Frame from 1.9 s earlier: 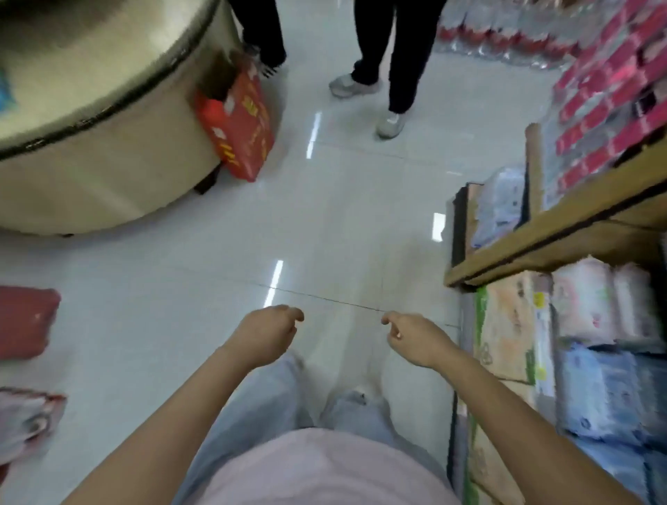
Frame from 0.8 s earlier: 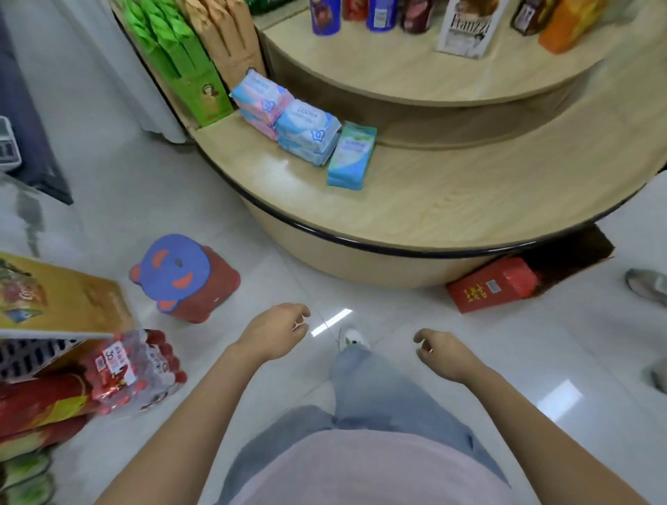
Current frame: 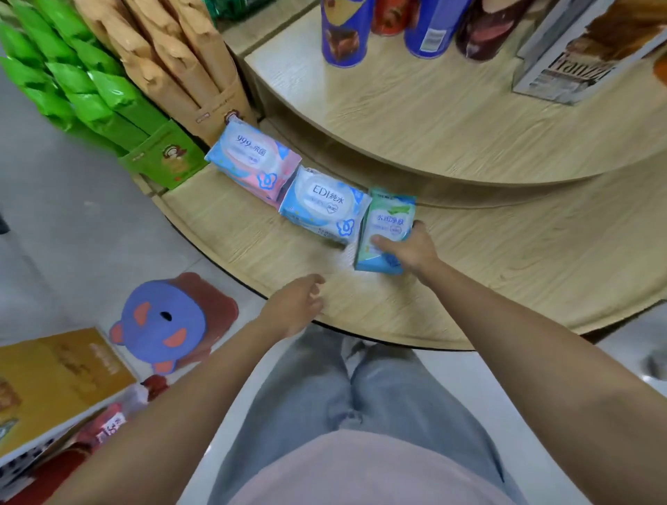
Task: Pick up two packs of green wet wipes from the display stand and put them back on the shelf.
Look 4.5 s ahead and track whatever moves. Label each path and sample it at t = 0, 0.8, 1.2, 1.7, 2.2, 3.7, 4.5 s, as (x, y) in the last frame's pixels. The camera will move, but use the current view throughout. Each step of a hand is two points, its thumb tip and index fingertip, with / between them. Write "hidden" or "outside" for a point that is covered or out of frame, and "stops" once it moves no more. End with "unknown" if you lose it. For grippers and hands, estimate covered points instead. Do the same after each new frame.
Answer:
green wet wipes pack: (386, 232) (477, 263) (478, 279) (550, 311) outside hidden hidden
green wet wipes pack: hidden (384, 223) (407, 246) (444, 263) (565, 441) hidden hidden
left hand: (324, 299)/(323, 280) (401, 243)/(353, 238) (413, 267)/(379, 248) (438, 283)/(442, 269) (545, 464)/(555, 453) unknown
right hand: (371, 238)/(401, 230) (452, 277)/(474, 268) (451, 291)/(472, 281) (507, 315)/(525, 304) outside outside unknown

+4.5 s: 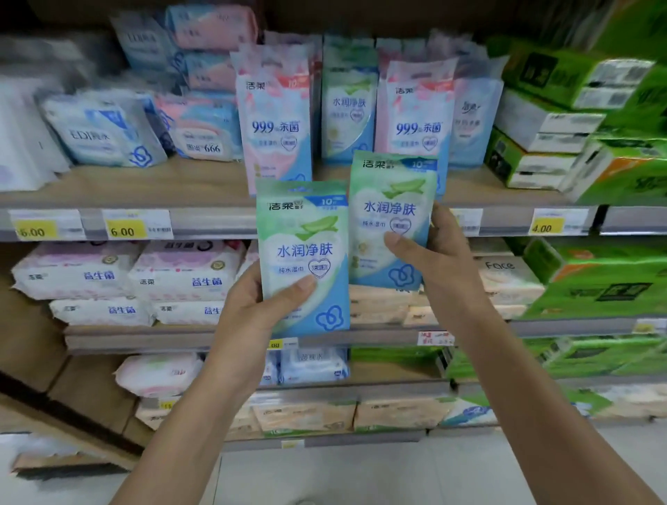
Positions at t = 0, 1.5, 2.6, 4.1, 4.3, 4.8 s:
green wet wipes pack: (391, 221) (344, 113) (343, 83) hidden hidden hidden
green wet wipes pack: (303, 257) (304, 181) (341, 164) (348, 121) (350, 116) (343, 122)
left hand: (321, 289)/(308, 259) (312, 203)/(307, 181) (352, 188)/(340, 164) (323, 129)/(320, 84) (328, 133)/(326, 99) (323, 168)/(338, 125)
right hand: (388, 238)/(395, 206) (349, 105)/(353, 64) (379, 41)/(378, 34) (358, 113)/(365, 66) (368, 94)/(370, 63) (378, 175)/(370, 174)

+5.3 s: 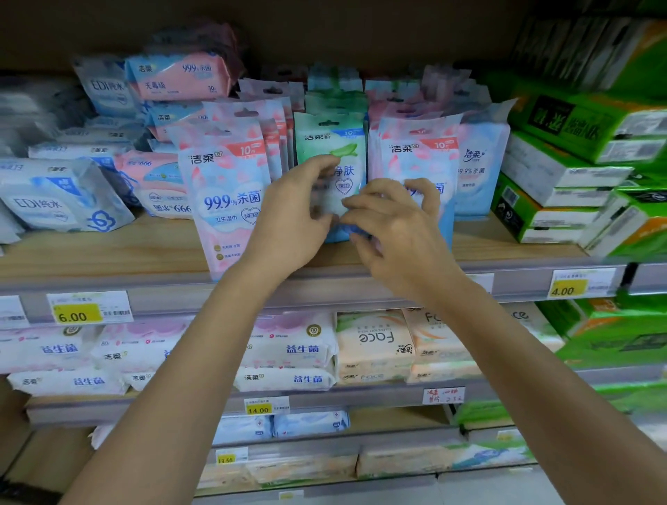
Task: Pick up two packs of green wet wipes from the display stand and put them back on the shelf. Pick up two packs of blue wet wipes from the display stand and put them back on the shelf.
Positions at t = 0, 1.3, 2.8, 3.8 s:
left hand: (331, 213)/(339, 164) outside unknown
right hand: (362, 230)/(350, 222) outside unknown

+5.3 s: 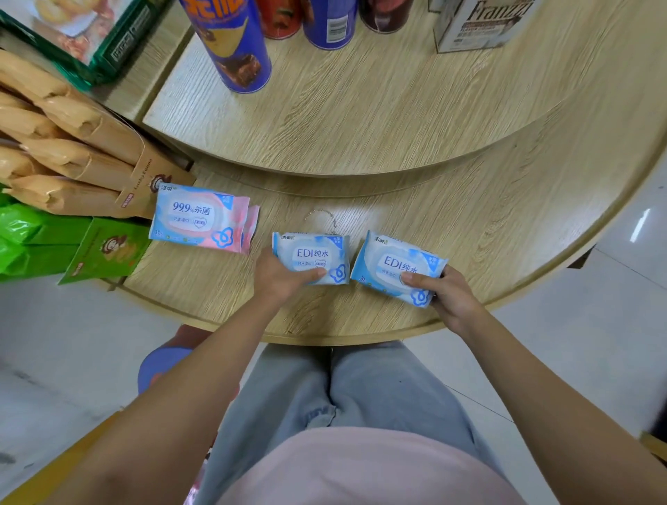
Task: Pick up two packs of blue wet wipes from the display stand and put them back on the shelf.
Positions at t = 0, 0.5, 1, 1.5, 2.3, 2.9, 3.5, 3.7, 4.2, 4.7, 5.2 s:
blue EDI wet wipes pack: (398, 270) (414, 282) (496, 418) outside outside outside hidden hidden hidden hidden hidden
blue EDI wet wipes pack: (310, 258) (321, 264) (393, 316) outside outside outside hidden hidden hidden hidden hidden
left hand: (324, 273)/(296, 257) (329, 275)/(303, 256) (384, 328)/(386, 292) outside outside outside unknown
right hand: (401, 281)/(403, 263) (418, 293)/(416, 273) (480, 423)/(494, 392) outside outside outside unknown

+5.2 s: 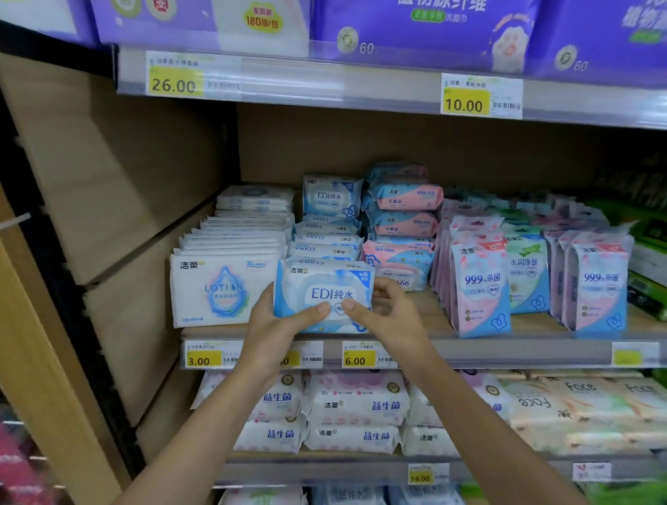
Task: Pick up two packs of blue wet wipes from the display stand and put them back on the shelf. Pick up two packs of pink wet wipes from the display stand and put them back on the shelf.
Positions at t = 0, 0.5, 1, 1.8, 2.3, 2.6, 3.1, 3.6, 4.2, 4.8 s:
left hand: (329, 309)/(304, 273) (333, 309)/(298, 266) (319, 304)/(296, 273) (318, 310)/(293, 276) (274, 347)/(280, 330) outside unknown
right hand: (347, 300)/(359, 284) (349, 309)/(369, 283) (343, 306)/(367, 264) (340, 316)/(368, 272) (372, 336)/(370, 329) outside outside unknown

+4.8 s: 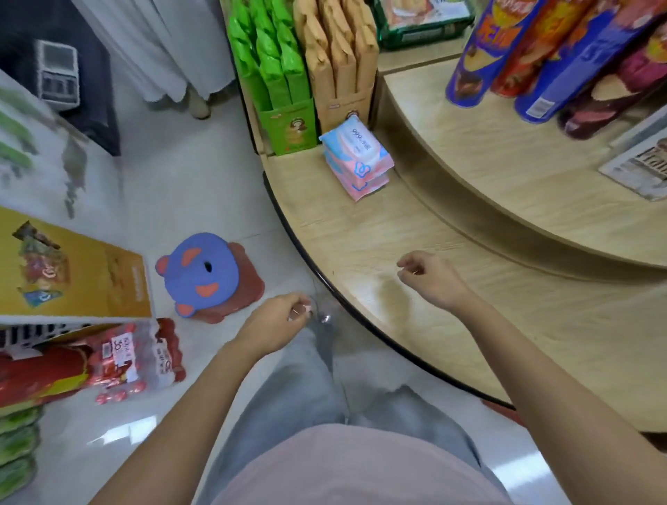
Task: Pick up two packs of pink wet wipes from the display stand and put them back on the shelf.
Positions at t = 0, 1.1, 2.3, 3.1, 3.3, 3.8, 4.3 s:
pink and blue wet wipes pack: (356, 149) (367, 149) (411, 219) (445, 239) (456, 282) outside outside
pink and blue wet wipes pack: (360, 181) (360, 181) (350, 172) (362, 184) (383, 198) (456, 470) outside
left hand: (307, 310)/(311, 303) (360, 152)/(344, 140) (359, 171)/(336, 174) (360, 195)/(354, 177) (377, 212)/(379, 191) (442, 468)/(477, 457) outside
right hand: (401, 272)/(397, 266) (367, 151)/(373, 160) (411, 219)/(427, 225) (440, 249)/(461, 246) (443, 296)/(473, 303) outside outside

